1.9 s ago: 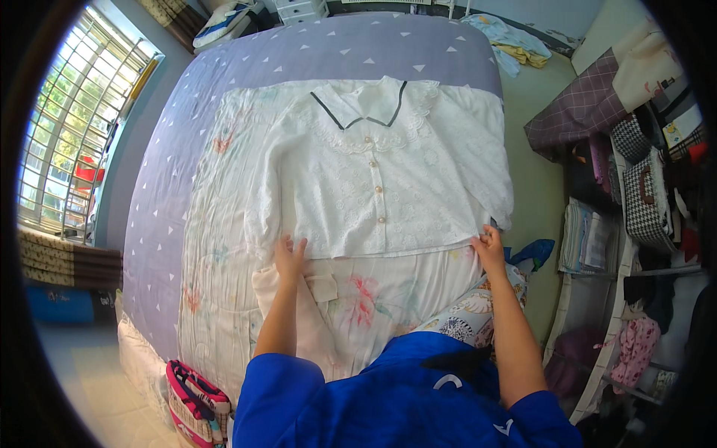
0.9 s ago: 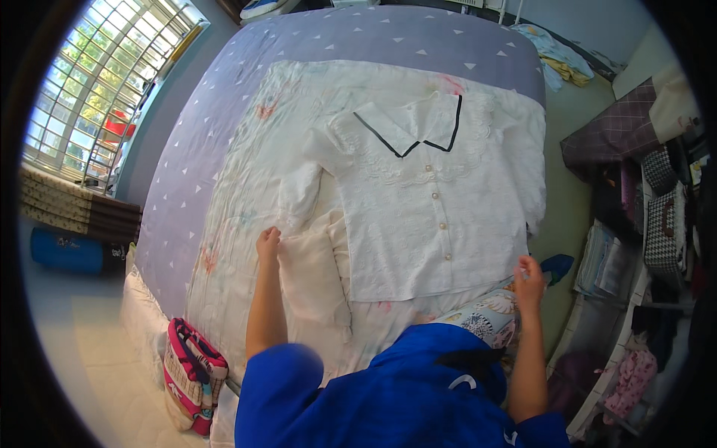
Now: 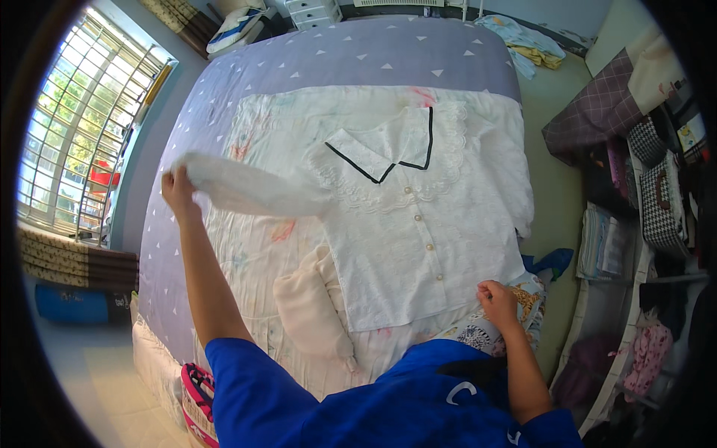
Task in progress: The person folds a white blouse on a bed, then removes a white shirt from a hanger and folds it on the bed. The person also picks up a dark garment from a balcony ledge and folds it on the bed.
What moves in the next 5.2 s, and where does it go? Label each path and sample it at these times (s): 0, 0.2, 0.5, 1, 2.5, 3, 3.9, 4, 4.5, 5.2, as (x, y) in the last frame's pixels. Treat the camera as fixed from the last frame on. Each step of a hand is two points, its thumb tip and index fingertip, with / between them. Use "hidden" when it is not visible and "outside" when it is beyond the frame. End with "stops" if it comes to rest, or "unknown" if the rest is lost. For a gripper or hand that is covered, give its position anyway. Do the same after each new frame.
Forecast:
white blouse with black-trimmed collar: (417, 218) (416, 218) (409, 221) (409, 221) (409, 221) (412, 214) (410, 209) (410, 209) (410, 209) (403, 202)
left hand: (181, 165)/(182, 171) (281, 98)/(282, 89) (301, 166)/(299, 159) (356, 212)/(340, 192) (355, 179)/(343, 161) (434, 190)/(427, 171) (311, 191)/(334, 181) (305, 194)/(329, 189) (328, 193)/(317, 180) (354, 183)/(326, 151)
right hand: (479, 295)/(482, 287) (477, 294)/(481, 285) (477, 295)/(479, 286) (478, 290)/(481, 283) (527, 248)/(524, 251) (573, 170)/(568, 167) (403, 200)/(401, 165) (427, 235)/(426, 212) (483, 259)/(483, 249) (431, 117)/(425, 107)

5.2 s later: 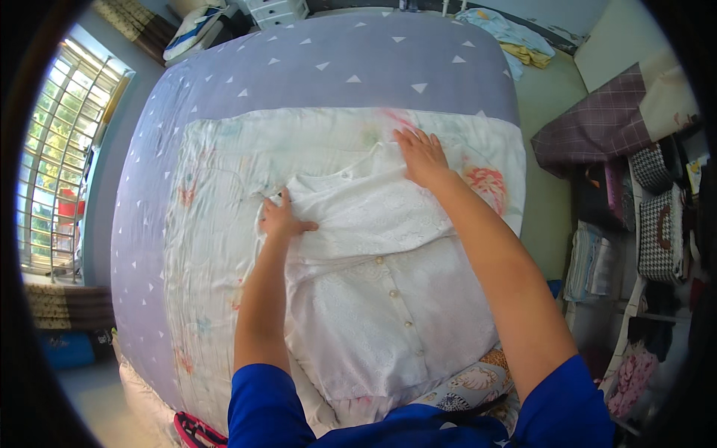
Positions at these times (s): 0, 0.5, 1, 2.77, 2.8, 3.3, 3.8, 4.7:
white blouse with black-trimmed collar: (375, 258) (366, 295) (403, 323) (395, 315) (395, 316) (396, 325) (413, 328) (446, 299)
left hand: (316, 231)/(281, 190) (284, 231)/(279, 212) (356, 393)/(355, 373) (289, 308)/(284, 300) (287, 309)/(282, 300) (324, 356)/(316, 350) (353, 374)/(342, 343) (398, 299)/(398, 288)
right hand: (408, 149)/(401, 135) (415, 227)/(410, 226) (489, 342)/(482, 337) (475, 234)/(476, 222) (478, 235)/(480, 222) (428, 302)/(434, 279) (381, 376)/(387, 343) (501, 303)/(511, 285)

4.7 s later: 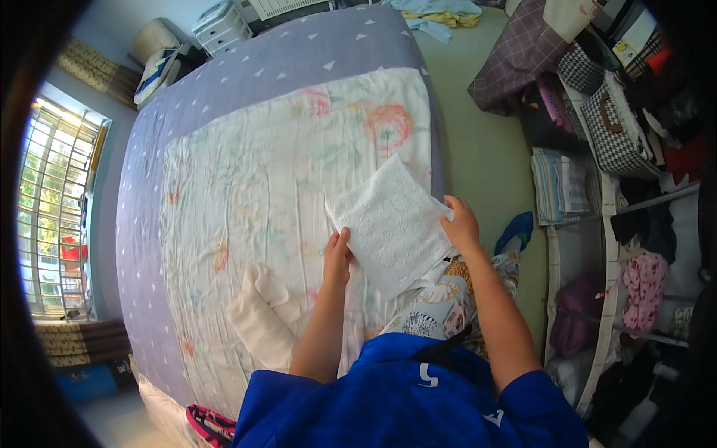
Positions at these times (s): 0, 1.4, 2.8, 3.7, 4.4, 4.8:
white blouse with black-trimmed collar: (391, 227) (418, 290) (344, 266) (368, 248) (263, 321) (289, 335)
folded cream garment: (263, 319) (263, 319) (260, 333) (324, 270) (236, 316) (265, 324)
left hand: (343, 231)/(347, 226) (355, 331)/(353, 291) (254, 348)/(252, 323) (302, 281)/(310, 277) (247, 331)/(243, 323) (236, 342)/(229, 337)
right hand: (440, 217)/(446, 199) (414, 247)/(391, 247) (400, 257)/(406, 238) (355, 271)/(379, 249) (269, 370)/(261, 341) (311, 349)/(307, 325)

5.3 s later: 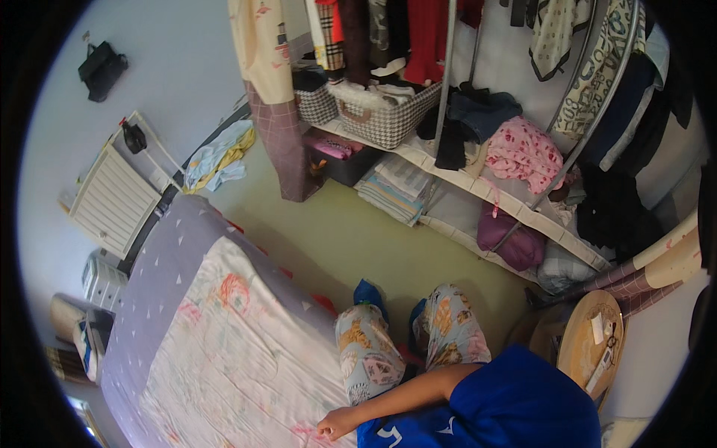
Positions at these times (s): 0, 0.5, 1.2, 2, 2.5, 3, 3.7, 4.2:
left hand: outside (315, 297)/(315, 290) (391, 135)/(392, 111) (354, 200)/(356, 202) (306, 33)/(309, 32) outside outside outside
right hand: (331, 438)/(321, 432) (342, 379)/(339, 380) (399, 232)/(399, 233) (339, 93)/(338, 95) (327, 45)/(323, 44) outside outside outside

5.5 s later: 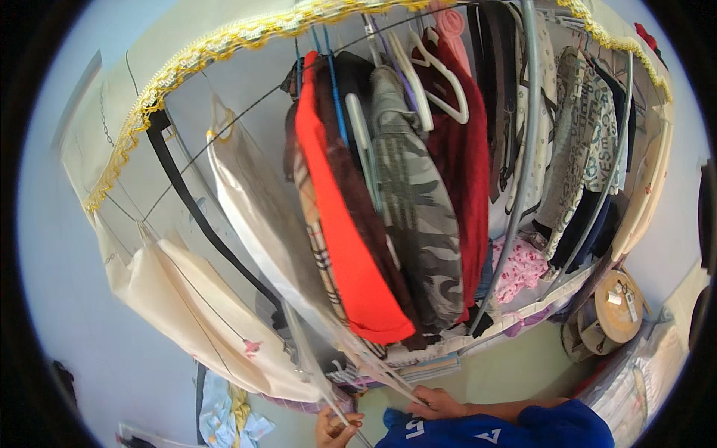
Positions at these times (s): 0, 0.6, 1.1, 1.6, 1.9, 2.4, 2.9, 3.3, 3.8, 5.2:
white plastic hanger: (375, 364) (436, 366) (513, 358) (528, 314) (512, 310) (530, 273) (454, 194) (340, 135) (245, 123) (201, 153)
white plastic hanger: (314, 370) (424, 369) (502, 370) (516, 327) (502, 322) (519, 291) (448, 211) (334, 146) (237, 133) (254, 244)
camouflage jacket: (417, 202) (417, 202) (417, 202) (417, 202) (417, 202) (349, 156) (262, 193) (219, 210) (193, 215) (203, 220)
left hand: (352, 423)/(333, 402) (458, 405)/(444, 387) (481, 289)/(467, 233) (504, 98)/(453, 69) (443, 94)/(422, 83) (399, 62)/(381, 59) (313, 83)/(285, 74) (248, 118)/(220, 108) (232, 132)/(211, 117) (216, 187)/(231, 169)
right hand: (407, 408)/(410, 403) (467, 415)/(458, 401) (567, 381)/(561, 373) (572, 374)/(568, 368) (569, 373)/(566, 365) (589, 374)/(585, 365) (519, 262)/(515, 254) (373, 141)/(368, 141) (249, 111)/(256, 117) (224, 212)/(226, 194)

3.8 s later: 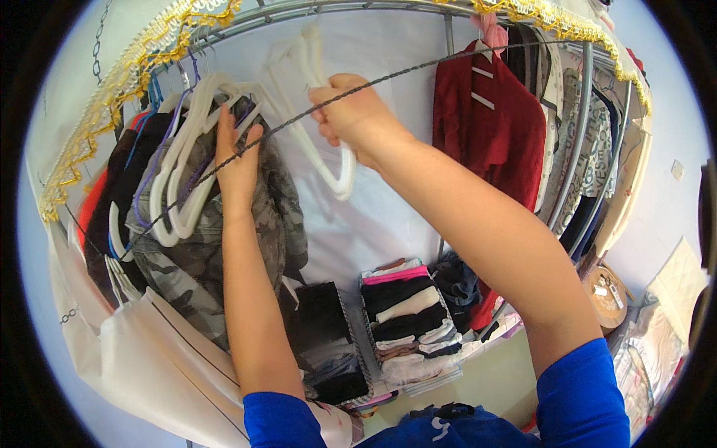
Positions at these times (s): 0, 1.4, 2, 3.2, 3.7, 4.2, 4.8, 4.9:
white plastic hanger: (314, 106) (266, 134) stops
white plastic hanger: (305, 118) (338, 273) (395, 310) (372, 166) (322, 118) hidden hidden hidden
camouflage jacket: (213, 235) (287, 246) stops
left hand: (259, 124)/(226, 104) (249, 195)/(267, 172) (354, 297)/(344, 270) (376, 154)/(384, 153) (289, 67)/(327, 75) (329, 258)/(330, 236) (353, 328)/(352, 320) (355, 331)/(354, 322)
right hand: (304, 95)/(311, 105) (267, 230)/(262, 205) (391, 239)/(387, 243) (458, 387)/(456, 354) (472, 386)/(469, 365) (449, 405)/(443, 394) (426, 407)/(417, 397) (429, 405)/(419, 396)

